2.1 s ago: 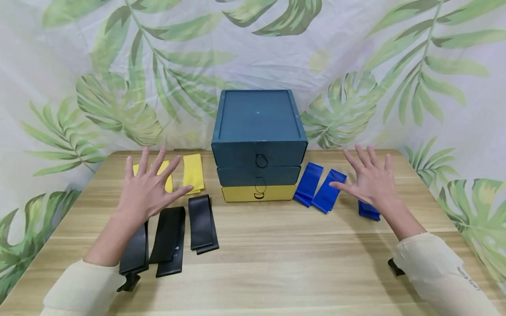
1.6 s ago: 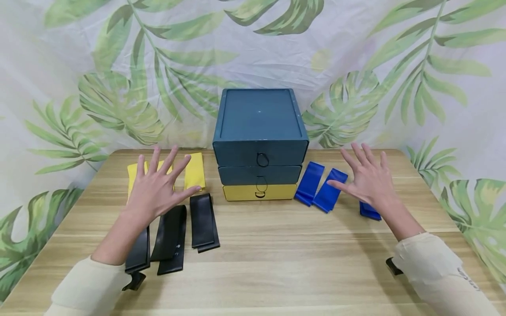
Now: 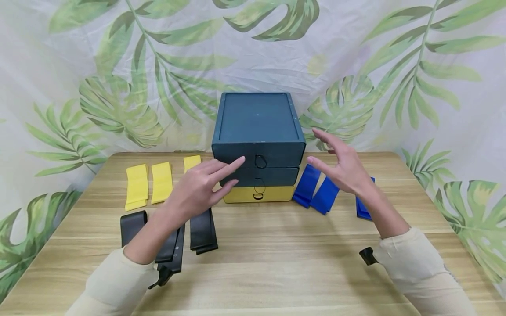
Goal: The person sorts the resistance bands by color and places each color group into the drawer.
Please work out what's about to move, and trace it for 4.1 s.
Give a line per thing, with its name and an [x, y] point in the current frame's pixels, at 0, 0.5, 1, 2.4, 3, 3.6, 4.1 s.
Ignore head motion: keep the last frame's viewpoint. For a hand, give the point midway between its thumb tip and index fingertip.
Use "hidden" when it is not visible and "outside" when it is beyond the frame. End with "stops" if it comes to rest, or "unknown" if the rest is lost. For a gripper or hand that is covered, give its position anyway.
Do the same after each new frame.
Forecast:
teal drawer with loop handle: [259, 155] [259, 155] [259, 155] [259, 158] [259, 161] [260, 165] [260, 171]
left hand: [231, 172] [239, 177] [249, 172] [252, 175] [253, 178] [254, 189] [255, 198]
right hand: [301, 143] [294, 136] [288, 132] stops

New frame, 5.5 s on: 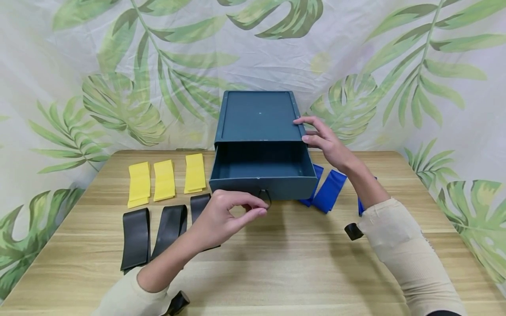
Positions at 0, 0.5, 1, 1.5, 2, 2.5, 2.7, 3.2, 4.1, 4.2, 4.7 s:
black resistance band: [199, 207] [199, 207] [199, 207] [199, 207] [199, 207] [206, 223] [206, 223] [205, 223] [207, 212] [207, 210] [207, 194]
left hand: [257, 211] [250, 208] [202, 186] [195, 174] [201, 190] [201, 195] [200, 196] [199, 195] [199, 183] [198, 182] [197, 174]

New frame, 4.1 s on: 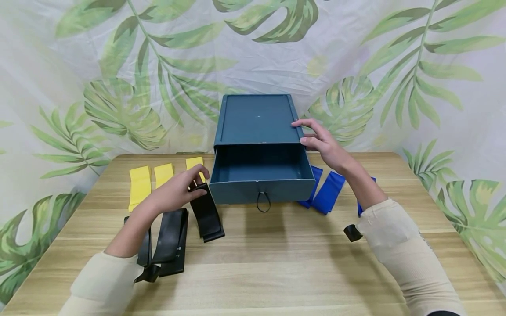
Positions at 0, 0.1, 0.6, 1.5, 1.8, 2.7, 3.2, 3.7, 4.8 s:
black resistance band: [206, 212] [206, 210] [205, 194] [202, 184] [200, 177] [192, 152] [196, 131] [245, 129] [292, 154]
left hand: [199, 185] [198, 184] [197, 177] [195, 166] [190, 158] [178, 135] [169, 104] [229, 103] [284, 134]

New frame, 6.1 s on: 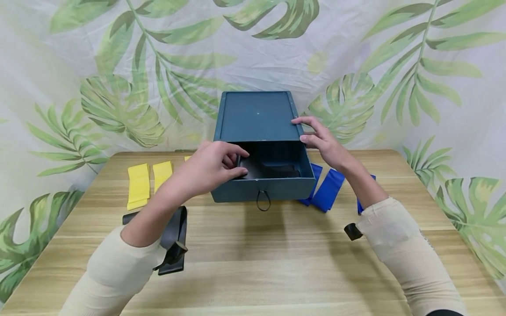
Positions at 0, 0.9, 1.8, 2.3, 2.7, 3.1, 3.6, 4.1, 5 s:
black resistance band: [175, 235] [175, 235] [175, 235] [172, 241] [173, 238] [181, 229] [182, 214] [183, 204] [186, 189]
left hand: [238, 165] [193, 158] [178, 205] [172, 209] [174, 208] [176, 200] [178, 188] [179, 184] [176, 171]

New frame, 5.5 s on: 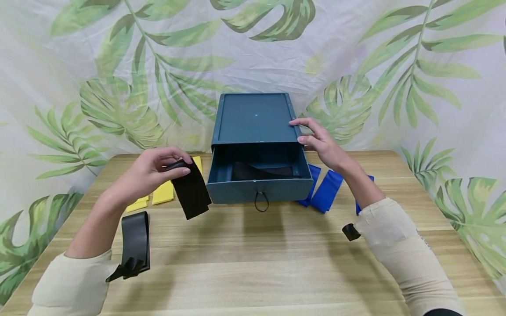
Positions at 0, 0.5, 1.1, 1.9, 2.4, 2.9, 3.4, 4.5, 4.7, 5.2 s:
black resistance band: [191, 188] [196, 184] [190, 166] [185, 133] [211, 125] [253, 138] [283, 134] [287, 141] [287, 141] [291, 143]
left hand: [182, 168] [183, 160] [176, 148] [164, 113] [184, 102] [240, 112] [273, 108] [272, 111] [271, 111] [278, 116]

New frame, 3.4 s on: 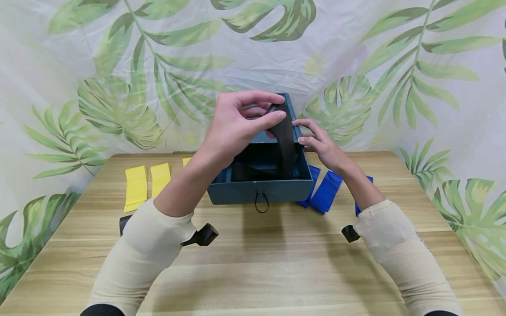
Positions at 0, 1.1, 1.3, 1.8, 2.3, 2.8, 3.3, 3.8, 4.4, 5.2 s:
black resistance band: [284, 136] [288, 143] [288, 143] [291, 145] [267, 156] [260, 166] [259, 169] [258, 169] stops
left hand: [274, 110] [273, 112] [272, 113] [279, 117] [245, 138] [227, 154] [230, 162] [225, 164] [210, 158] [150, 186]

